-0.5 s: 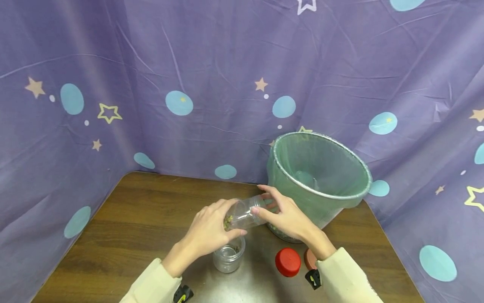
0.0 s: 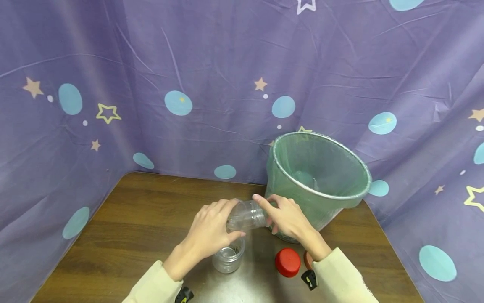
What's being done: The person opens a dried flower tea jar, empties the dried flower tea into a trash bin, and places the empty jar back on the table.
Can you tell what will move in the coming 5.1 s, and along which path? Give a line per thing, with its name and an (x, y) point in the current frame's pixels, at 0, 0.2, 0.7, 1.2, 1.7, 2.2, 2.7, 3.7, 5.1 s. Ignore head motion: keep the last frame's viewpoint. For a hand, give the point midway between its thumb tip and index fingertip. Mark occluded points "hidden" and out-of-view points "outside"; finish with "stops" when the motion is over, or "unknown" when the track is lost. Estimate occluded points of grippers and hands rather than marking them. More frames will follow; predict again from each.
clear plastic flower tea jar: (242, 216) (242, 217) (240, 214) (239, 214) (237, 213) (234, 212) (233, 211) (230, 207) (229, 209)
translucent grey jar lid: (264, 212) (263, 212) (261, 207) (261, 207) (260, 204) (261, 206) (263, 207) (265, 217) (258, 239)
left hand: (237, 217) (236, 218) (234, 216) (233, 216) (232, 215) (229, 214) (227, 212) (224, 209) (223, 210)
right hand: (253, 203) (250, 206) (247, 205) (245, 206) (248, 205) (251, 205) (254, 206) (255, 216) (248, 236)

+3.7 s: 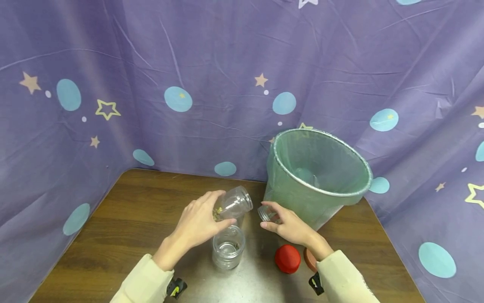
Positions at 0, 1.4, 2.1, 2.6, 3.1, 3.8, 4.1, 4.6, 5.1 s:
translucent grey jar lid: (265, 214) (258, 236) (257, 240) (256, 243) stops
right hand: (255, 213) (249, 233) (249, 237) (247, 240) (246, 245) (248, 248) (247, 247) (245, 245) (244, 244)

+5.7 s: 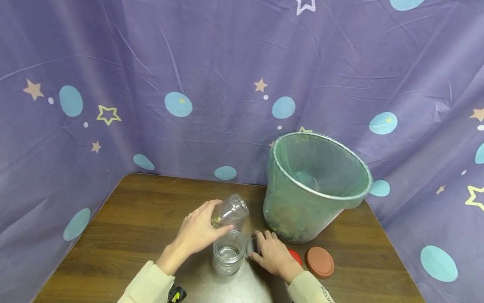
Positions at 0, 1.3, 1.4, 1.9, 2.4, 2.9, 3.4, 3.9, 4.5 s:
clear plastic flower tea jar: (228, 213) (226, 208) (226, 206) (228, 199) (235, 193) (241, 188) (250, 181) (253, 173) (252, 165)
left hand: (222, 214) (219, 210) (218, 208) (220, 202) (226, 196) (233, 189) (241, 183) (244, 175) (243, 168)
right hand: (247, 243) (257, 222) (257, 220) (259, 205) (260, 190) (271, 174) (289, 159) (311, 155) (339, 159)

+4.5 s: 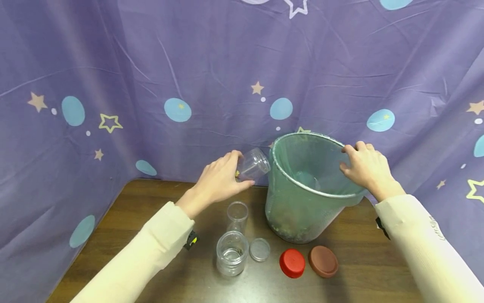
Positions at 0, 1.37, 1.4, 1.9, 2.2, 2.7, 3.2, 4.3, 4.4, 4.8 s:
clear plastic flower tea jar: (251, 166) (252, 162) (252, 161) (254, 155) (259, 153) (267, 151) (271, 151) (280, 153) stops
left hand: (242, 170) (246, 165) (246, 164) (249, 156) (253, 152) (259, 151) (257, 149) (265, 144) (265, 144) (264, 149)
right hand: (337, 157) (362, 176) stops

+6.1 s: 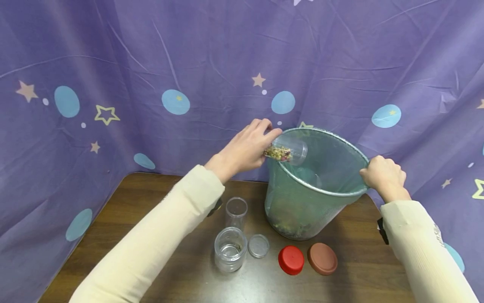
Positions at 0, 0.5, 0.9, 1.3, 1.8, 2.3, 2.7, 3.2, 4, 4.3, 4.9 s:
left hand: (265, 141) (269, 140) (272, 141) (272, 142) (271, 145) (271, 145) (270, 140) (270, 135) (273, 131) (276, 131) (285, 136)

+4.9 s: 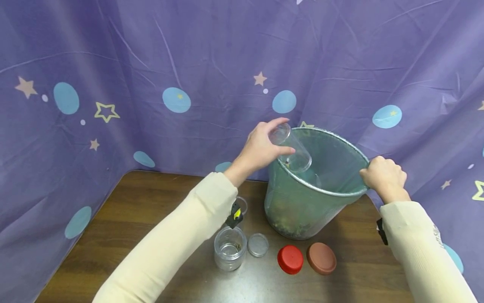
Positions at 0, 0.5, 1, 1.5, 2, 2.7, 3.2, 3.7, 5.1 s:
clear plastic flower tea jar: (291, 148) (297, 154) (297, 152) (293, 149) (286, 147) (277, 149) (279, 148) (273, 152) (233, 162)
left hand: (287, 135) (299, 148) (299, 148) (287, 143) (272, 146) (265, 152) (272, 148) (267, 149) (227, 156)

